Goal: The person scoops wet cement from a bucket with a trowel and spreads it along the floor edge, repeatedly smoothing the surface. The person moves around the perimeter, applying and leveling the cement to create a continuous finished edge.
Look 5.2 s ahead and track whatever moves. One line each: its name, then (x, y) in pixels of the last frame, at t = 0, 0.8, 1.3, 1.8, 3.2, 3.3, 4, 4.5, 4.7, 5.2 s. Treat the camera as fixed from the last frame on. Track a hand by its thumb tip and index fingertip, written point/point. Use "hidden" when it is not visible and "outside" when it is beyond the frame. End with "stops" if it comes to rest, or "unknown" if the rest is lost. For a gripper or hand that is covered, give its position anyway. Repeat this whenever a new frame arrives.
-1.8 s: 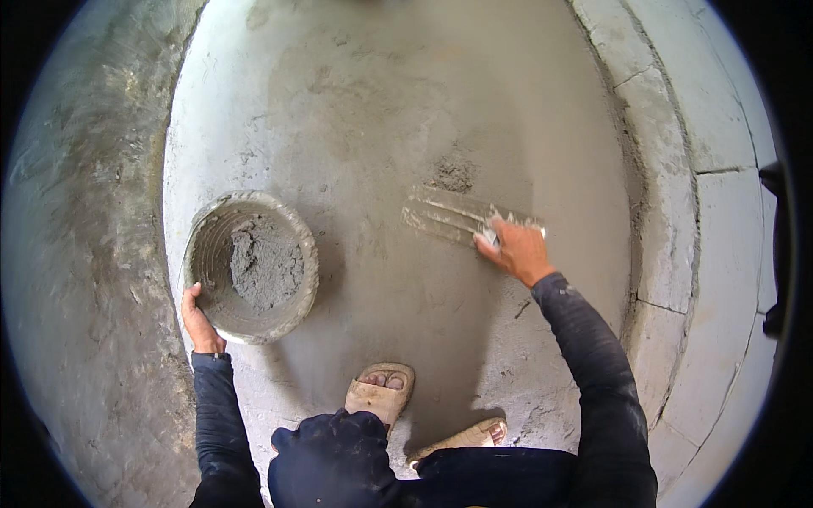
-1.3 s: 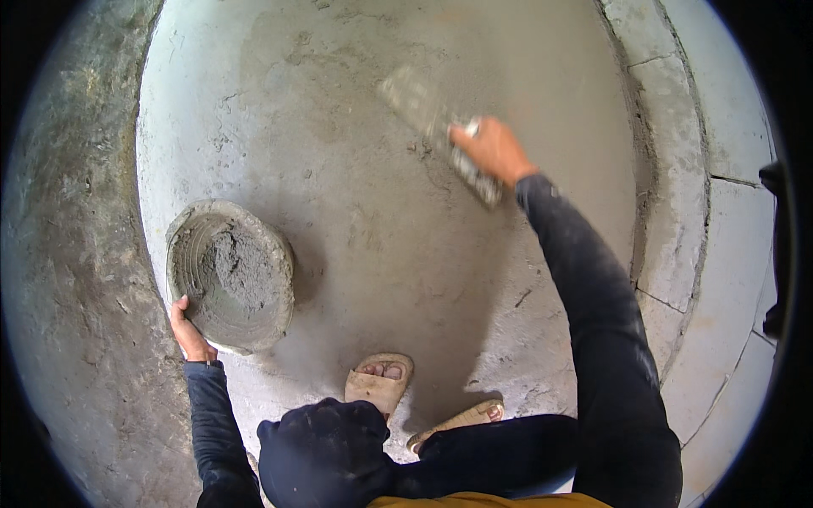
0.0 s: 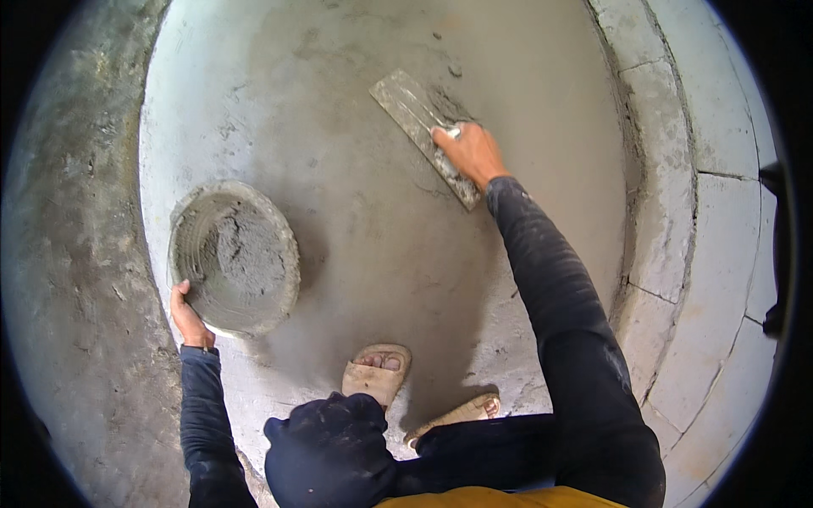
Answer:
cement-coated bucket: (234, 259) (242, 276) (235, 276) (232, 254) (232, 254) (232, 254) (232, 254) (260, 243) (268, 244) (339, 223)
rectangular steel trowel: (428, 137) (477, 92) (437, 190) (531, 205) (475, 80) (460, 120) (516, 158) (442, 167) (395, 176) (359, 271)
left hand: (184, 281)/(189, 282) (186, 292)/(192, 293) (185, 290)/(189, 284) (384, 204)/(395, 181) (195, 362)/(190, 348) (153, 327)/(167, 306) (135, 277)/(164, 255) (203, 259)/(205, 241) (237, 238)/(233, 204) (266, 247)/(259, 207)
right hand: (437, 151)/(455, 169) (490, 90)/(499, 108) (457, 197)/(485, 203) (546, 212)/(539, 225) (480, 71)/(493, 81) (477, 120)/(488, 131) (524, 159)/(536, 170) (463, 214)/(479, 194) (400, 221)/(412, 191) (386, 296)/(402, 284)

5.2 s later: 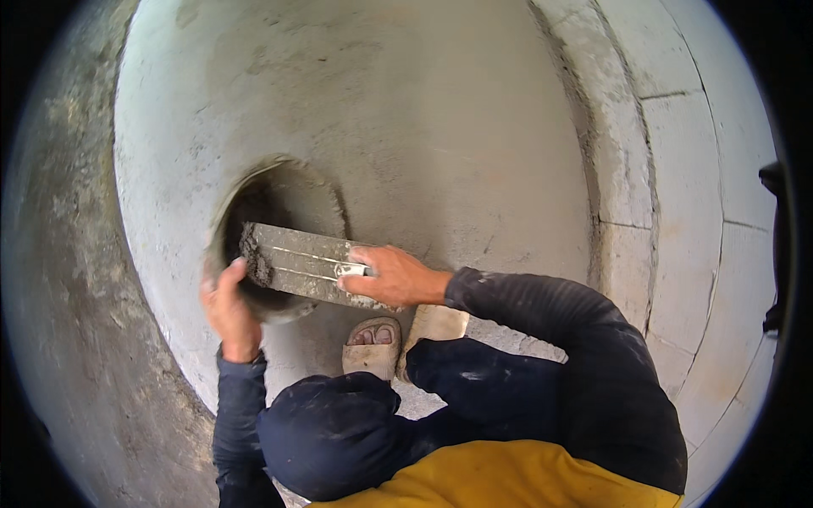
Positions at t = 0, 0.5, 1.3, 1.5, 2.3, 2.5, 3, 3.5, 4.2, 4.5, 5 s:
cement-coated bucket: (278, 231) (266, 236) (261, 232) (261, 233) (259, 230) (261, 227) (270, 215) (387, 315) (482, 400) (492, 412) (452, 344)
rectangular steel trowel: (318, 267) (476, 231) (418, 223) (465, 237) (445, 230) (513, 279) (473, 327) (505, 370) (511, 366) (446, 381) (513, 394)
left hand: (231, 265)/(221, 234) (194, 265)/(200, 249) (190, 256)/(194, 239) (195, 259)/(197, 243) (192, 246)/(194, 237) (193, 240)/(198, 236) (198, 220)/(204, 207) (292, 301)/(297, 276) (450, 388)/(501, 363) (455, 404)/(504, 379) (398, 331)/(409, 291)
right hand: (343, 283)/(361, 269) (473, 267)/(487, 264) (433, 239)/(445, 231) (467, 249)/(478, 242) (440, 263)/(454, 260) (496, 283)/(505, 284) (471, 336)/(475, 339) (491, 383)/(500, 366) (473, 382)/(484, 370) (447, 395)/(434, 379) (533, 394)/(519, 385)

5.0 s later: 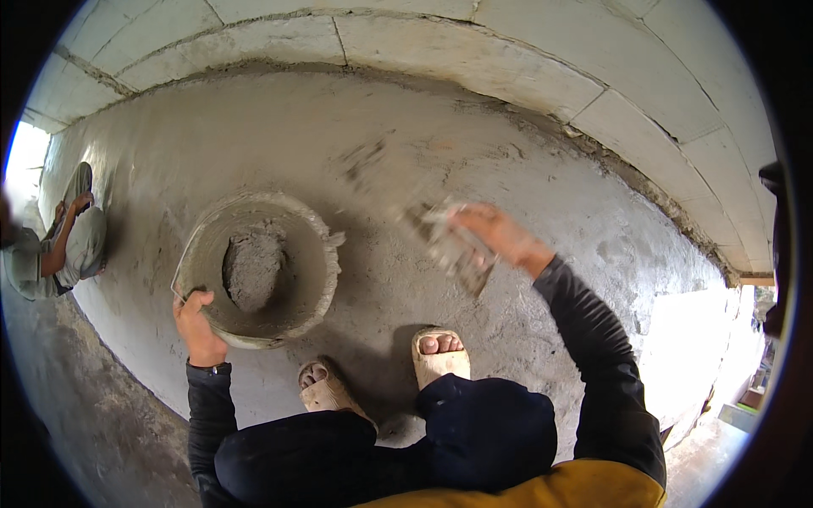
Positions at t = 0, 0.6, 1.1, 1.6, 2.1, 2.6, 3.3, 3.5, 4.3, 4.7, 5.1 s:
cement-coated bucket: (258, 271) (232, 282) (230, 293) (235, 297) (234, 288) (239, 275) (254, 278) (251, 280) (255, 279) (262, 274) (239, 282)
rectangular steel trowel: (443, 240) (436, 144) (484, 130) (423, 130) (425, 228) (440, 178) (410, 266) (406, 265) (407, 265) (390, 267) (402, 206)
left hand: (203, 296)/(198, 273) (187, 308)/(188, 305) (187, 317)/(186, 316) (194, 323)/(194, 320) (190, 312)/(191, 305) (198, 301)/(197, 283) (229, 300)/(222, 282) (228, 302)/(220, 282) (235, 303)/(226, 282) (231, 307)/(235, 299) (207, 314)/(205, 303)
right hand: (451, 214)/(447, 225) (450, 149)/(470, 138) (496, 125)/(512, 125) (431, 121)/(451, 127) (435, 232)/(455, 224) (449, 178)/(471, 193) (420, 275)/(437, 263) (417, 275)/(433, 260) (418, 276)/(435, 257) (407, 279)/(416, 260) (417, 219)/(435, 198)

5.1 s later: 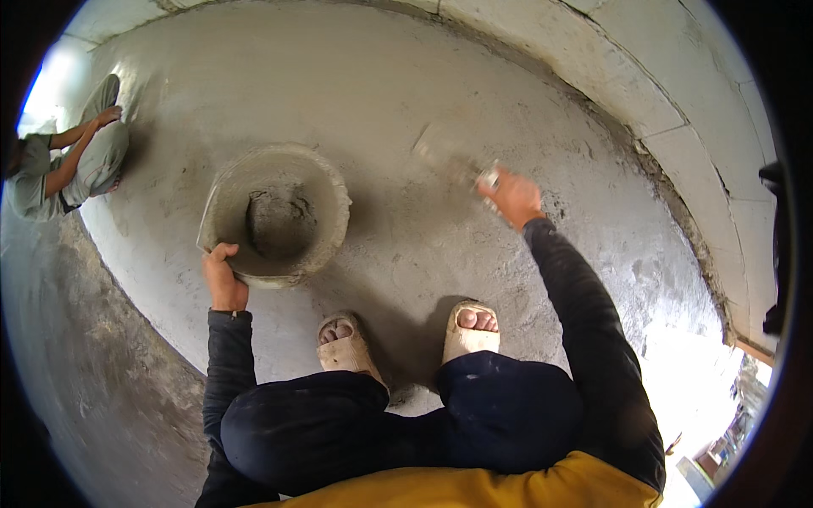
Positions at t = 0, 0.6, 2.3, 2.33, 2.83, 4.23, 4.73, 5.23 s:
cement-coated bucket: (276, 216) (277, 212) (336, 242) (336, 242) (342, 242) (323, 211) (318, 181) (271, 198)
rectangular steel trowel: (466, 170) (465, 160) (397, 197) (394, 210) (386, 251) (565, 243) (565, 181) (616, 218)
left hand: (233, 247)/(232, 235) (228, 242)/(228, 229) (297, 250)/(294, 205) (296, 251)/(293, 205) (300, 261)/(298, 202) (254, 232)/(253, 208) (250, 183)/(254, 167) (196, 203)/(211, 187)
right hand: (480, 188)/(500, 171) (481, 155)/(499, 157) (423, 255)/(419, 226) (409, 257)/(404, 229) (387, 273)/(400, 238) (583, 244)/(571, 238) (569, 202)/(586, 196) (626, 219)/(631, 231)

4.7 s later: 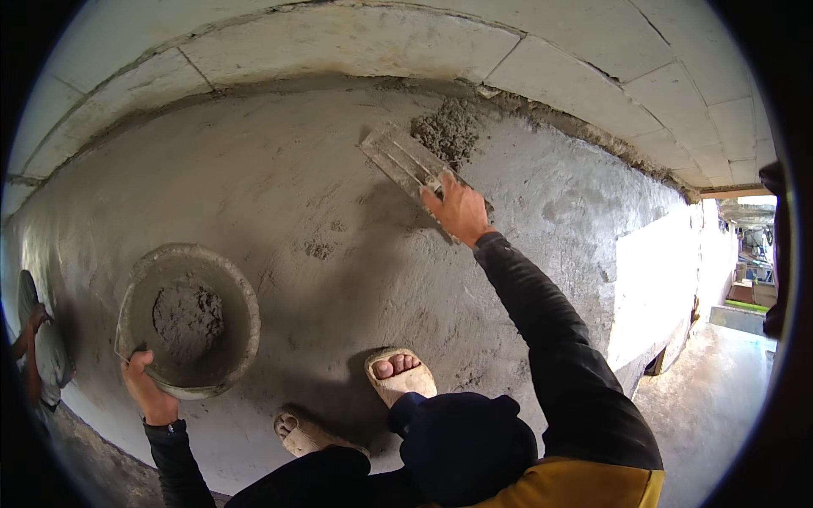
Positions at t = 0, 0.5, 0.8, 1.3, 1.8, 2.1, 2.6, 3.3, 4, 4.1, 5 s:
cement-coated bucket: (189, 321) (167, 353) (176, 374) (180, 340) (183, 341) (182, 335) (185, 333) (192, 340) (191, 339) (190, 336) (215, 337)
rectangular steel trowel: (419, 177) (501, 176) (447, 164) (415, 173) (463, 180) (342, 260) (400, 144) (315, 191) (334, 195) (338, 234) (484, 366)
left hand: (142, 356)/(140, 338) (120, 391)/(123, 369) (137, 407)/(140, 390) (139, 373)/(143, 353) (145, 375)/(144, 357) (139, 354)/(146, 339) (149, 361)/(147, 341) (164, 373)/(156, 358) (161, 372)/(156, 365) (157, 369)/(156, 361) (179, 366)/(172, 359)
right hand: (432, 196)/(452, 177) (511, 172)/(524, 178) (458, 156)/(462, 168) (426, 170)/(436, 188) (464, 178)/(478, 189) (361, 275)/(381, 269) (409, 138)/(431, 146) (323, 190)/(354, 185) (342, 197)/(366, 194) (347, 246)/(373, 242) (473, 385)/(487, 378)

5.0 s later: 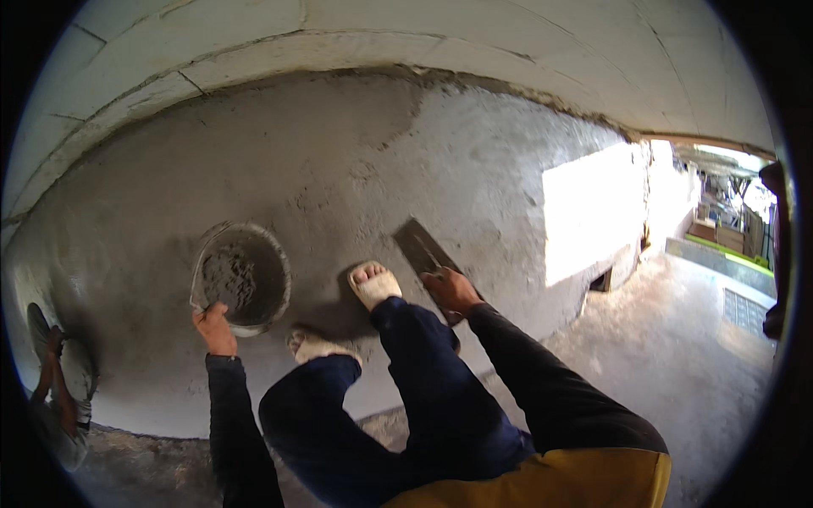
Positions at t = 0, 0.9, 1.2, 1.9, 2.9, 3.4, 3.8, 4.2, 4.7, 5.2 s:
cement-coated bucket: (241, 278) (374, 380) (515, 321) (711, 304) (511, 392) (488, 375) (459, 389) (460, 370) (484, 368) (510, 350)
rectangular steel trowel: (432, 268) (601, 316) (627, 287) (657, 311) (503, 244) (447, 268) (463, 272) (490, 255) (481, 325) (509, 318)
left hand: (217, 308)/(210, 305) (358, 453)/(320, 442) (514, 390)/(486, 372) (702, 342)/(720, 287) (533, 412)/(517, 420) (513, 400)/(498, 405) (490, 409)/(480, 412) (482, 391)/(475, 391) (493, 383)/(472, 396) (518, 371)/(500, 377)
right hand: (425, 280)/(437, 278) (596, 324)/(592, 319) (635, 329)/(625, 314) (662, 326)/(651, 316) (522, 258)/(516, 240) (456, 265)/(443, 255) (471, 266)/(461, 249) (514, 246)/(496, 237) (491, 319)/(476, 333) (516, 321)/(517, 308)

